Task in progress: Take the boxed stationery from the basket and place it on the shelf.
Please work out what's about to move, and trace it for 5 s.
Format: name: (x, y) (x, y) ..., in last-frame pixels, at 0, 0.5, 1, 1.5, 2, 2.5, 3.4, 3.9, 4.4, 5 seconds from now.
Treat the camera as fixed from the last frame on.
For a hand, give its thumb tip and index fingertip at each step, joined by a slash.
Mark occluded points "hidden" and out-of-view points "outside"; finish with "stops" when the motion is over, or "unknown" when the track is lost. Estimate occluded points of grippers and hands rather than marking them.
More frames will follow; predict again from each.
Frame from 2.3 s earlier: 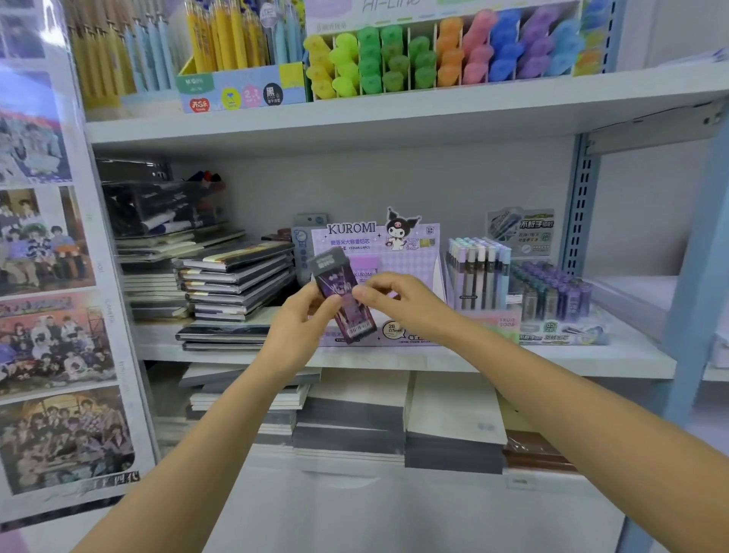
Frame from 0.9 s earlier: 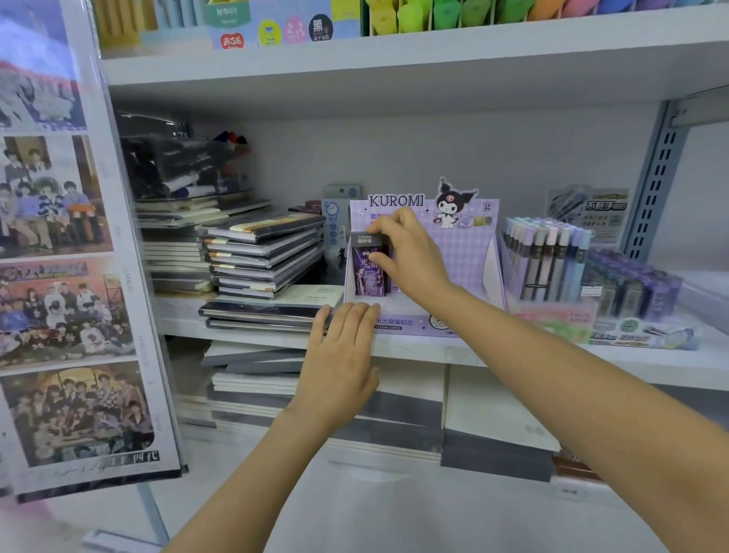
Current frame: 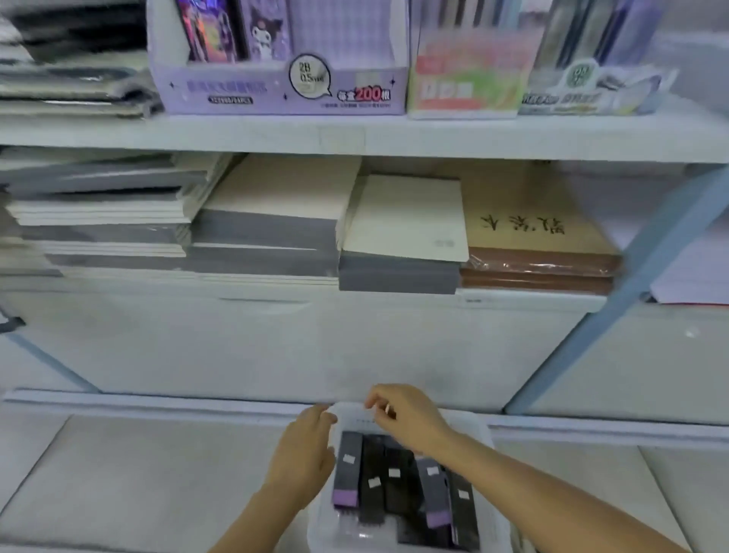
black pencil lead box with brown holographic artwork: (462, 513) (462, 513) (462, 513) (462, 513) (462, 513) (459, 504) (409, 452) (397, 416) (392, 345) (291, 197)
purple Kuromi pencil lead box: (434, 493) (434, 493) (434, 493) (425, 498) (403, 480) (393, 489) (396, 496) (371, 414) (313, 377) (170, 177)
purple Kuromi pencil lead box: hidden hidden hidden hidden hidden hidden (381, 505) (349, 399) (293, 331) (198, 148)
black pencil lead box with orange artwork: (398, 479) (398, 479) (389, 469) (366, 480) (375, 475) (372, 471) hidden hidden hidden hidden
left hand: (334, 438)/(339, 409) (334, 480)/(335, 446) (368, 461)/(367, 446) (374, 476)/(375, 476) (399, 473)/(390, 466) (404, 485)/(403, 481) (401, 443)/(411, 456) (390, 405)/(390, 399) (334, 312)/(340, 322) (281, 156)/(278, 159)
right hand: (376, 405)/(366, 404) (387, 461)/(399, 432) (382, 440)/(375, 430) (419, 490)/(410, 457) (403, 452)/(403, 442) (453, 497)/(444, 457) (412, 428)/(405, 423) (409, 386)/(391, 359) (395, 343)/(393, 353) (316, 135)/(310, 91)

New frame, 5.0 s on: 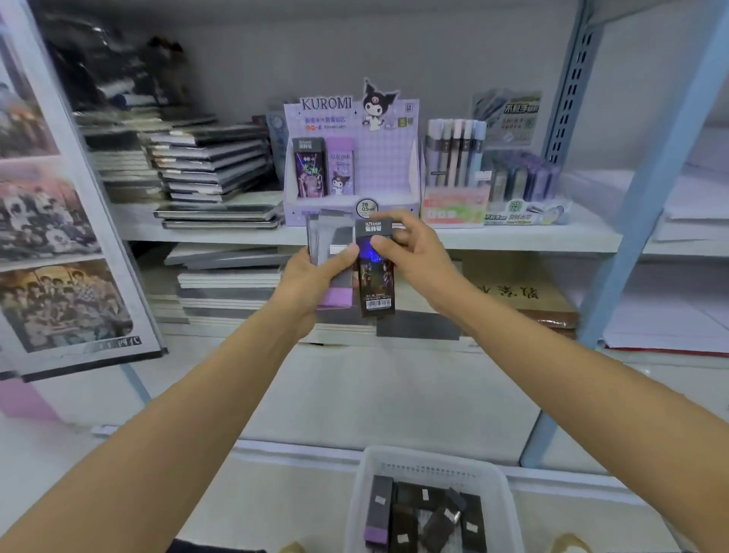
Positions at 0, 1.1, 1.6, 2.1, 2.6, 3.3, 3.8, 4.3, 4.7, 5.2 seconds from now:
black pencil lead box with brown holographic artwork: (376, 267) (284, 144) (286, 149) (285, 131) stops
purple Kuromi pencil lead box: (336, 260) (253, 192) (255, 193) (279, 189) (297, 177) (340, 161) (349, 135) (340, 160) (336, 165) hidden
purple Kuromi pencil lead box: (316, 245) (206, 173) (206, 172) (230, 163) (251, 164) (284, 161) (273, 175) (262, 172) (259, 173) (253, 169)
black pencil lead box with orange artwork: hidden (253, 248) (255, 247) hidden hidden (281, 175) (264, 179) (257, 182) (255, 183) (248, 179)
left hand: (356, 249)/(351, 249) (266, 194)/(250, 188) (267, 192)/(255, 189) (290, 190)/(275, 182) (296, 173)/(291, 189) (328, 194)/(315, 184) (292, 199)/(298, 195) (289, 197)/(292, 189) (286, 196)/(288, 187) (280, 192)/(282, 186)
right hand: (374, 239)/(371, 220) (304, 146)/(303, 134) (305, 157)/(308, 154) (302, 146)/(306, 136) (329, 186)/(303, 162) (349, 134)/(352, 119) (355, 108)/(350, 97) (339, 134)/(335, 120) (334, 142)/(333, 130) (320, 156)/(303, 132)

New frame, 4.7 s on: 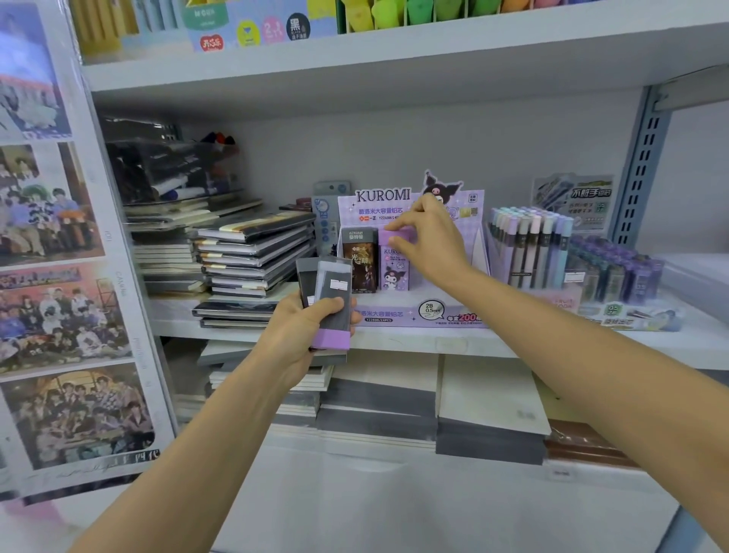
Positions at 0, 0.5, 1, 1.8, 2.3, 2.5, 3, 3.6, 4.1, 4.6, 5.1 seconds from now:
purple Kuromi pencil lead box: (394, 260) hidden hidden (405, 245) (405, 245) (405, 245) hidden hidden hidden hidden hidden
purple Kuromi pencil lead box: (333, 304) (323, 300) (380, 303) (442, 280) (463, 260) (443, 231) (393, 259) (402, 264) stops
black pencil lead box with orange artwork: (308, 285) (300, 281) (330, 280) (341, 290) (347, 293) (332, 294) (328, 302) (338, 303) (384, 284) (403, 267) (369, 255)
left hand: (341, 299)/(344, 288) (335, 295)/(336, 285) (366, 287)/(358, 281) (378, 281)/(367, 274) (372, 292)/(366, 283) (356, 295)/(350, 289) (351, 302)/(345, 295) (362, 306)/(355, 295) (400, 320)/(368, 280) (383, 307)/(393, 288) (343, 355)/(353, 299)
right hand: (391, 235)/(389, 223) (376, 250)/(357, 225) (378, 256)/(374, 235) (404, 279)/(393, 283) (416, 223)/(414, 205) (429, 212)/(430, 196) (407, 237)/(406, 226) (395, 233)/(396, 215) (407, 249)/(401, 239) (418, 234)/(421, 219) (380, 237)/(388, 227)

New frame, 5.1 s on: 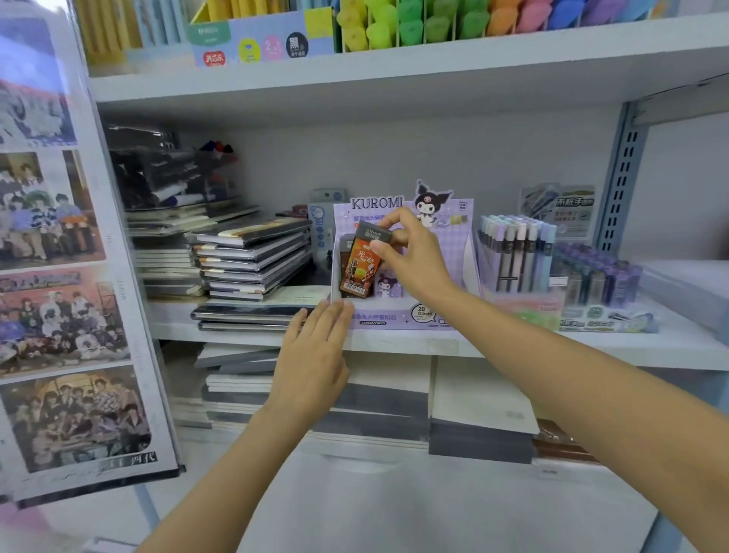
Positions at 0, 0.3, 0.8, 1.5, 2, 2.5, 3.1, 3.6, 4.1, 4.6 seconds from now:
black pencil lead box with orange artwork: (363, 260) (356, 267) (353, 271) hidden hidden hidden hidden hidden (353, 262) (353, 262)
purple Kuromi pencil lead box: hidden hidden hidden outside outside outside outside outside outside (492, 489)
black pencil lead box with pink holographic artwork: hidden hidden hidden outside outside outside outside outside (402, 524) (380, 432)
black pencil lead box with violet artwork: hidden hidden hidden hidden hidden hidden hidden hidden (375, 500) (351, 410)
left hand: (338, 356)/(348, 303) (336, 358)/(347, 305) (347, 352)/(350, 298) outside outside outside outside outside (421, 502)/(411, 508) (397, 403)/(387, 412)
right hand: (374, 243)/(382, 233) (358, 246)/(363, 237) (359, 267)/(357, 241) outside outside outside outside outside (449, 520)/(433, 518) (464, 461)/(450, 432)

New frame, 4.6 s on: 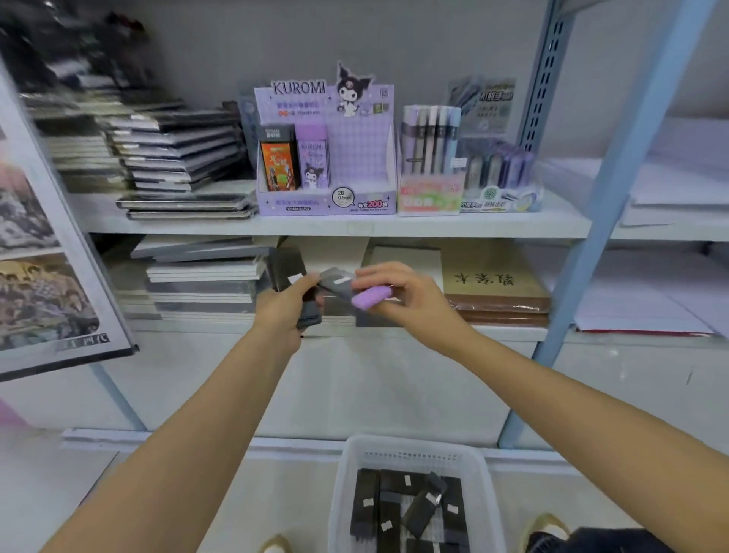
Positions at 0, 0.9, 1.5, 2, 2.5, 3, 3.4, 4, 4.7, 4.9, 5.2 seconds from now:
purple Kuromi pencil lead box: (353, 288) (309, 137) (302, 147) (300, 138) (298, 128) stops
black pencil lead box with pink holographic artwork: (294, 285) (240, 157) (245, 160) (270, 139) (283, 122) (300, 106) (342, 86) (329, 122) (322, 127) (321, 126) (326, 135)
black pencil lead box with violet artwork: (277, 279) (229, 170) (237, 174) (259, 168) (265, 189) (275, 163) (292, 178) (287, 194) stops
left hand: (318, 273)/(310, 281) (265, 174)/(266, 172) (271, 178)/(269, 177) (287, 166)/(287, 173) (261, 129)/(289, 154) (314, 157)/(301, 153) (311, 172)/(313, 166) (304, 187)/(303, 176) stops
right hand: (364, 305)/(354, 285) (324, 120)/(323, 121) (312, 137)/(309, 126) (311, 129)/(306, 110) (342, 159)/(331, 143) (337, 154)/(327, 153) (369, 83)/(366, 71) (358, 120)/(356, 112) (353, 123)/(348, 114) (351, 123)/(347, 109) (360, 135)/(351, 124)

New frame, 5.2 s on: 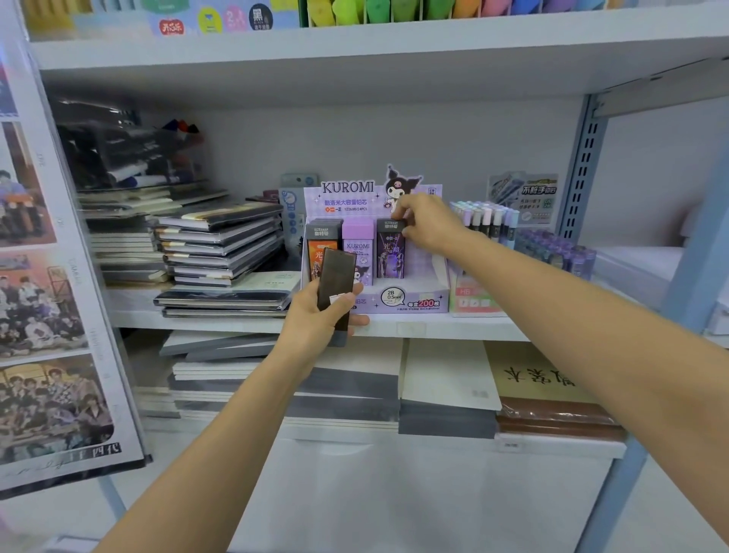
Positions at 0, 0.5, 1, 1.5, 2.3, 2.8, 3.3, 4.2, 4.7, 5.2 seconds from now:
black pencil lead box with pink holographic artwork: (391, 249) (445, 241) (445, 241) (445, 241) hidden hidden hidden hidden hidden hidden
black pencil lead box with violet artwork: (335, 296) (365, 283) (372, 258) (395, 284) (390, 244) (389, 244) (389, 249) hidden hidden hidden
left hand: (351, 289)/(351, 276) (381, 286)/(375, 280) (348, 225)/(379, 254) (399, 280)/(404, 280) (364, 340)/(372, 296) (365, 337)/(372, 293) (367, 335)/(373, 291) outside outside outside
right hand: (406, 230)/(397, 220) (374, 234)/(364, 227) (414, 256)/(404, 243) (406, 249)/(399, 222) (403, 221)/(402, 214) (408, 222)/(394, 204) (408, 236)/(400, 225) outside outside outside

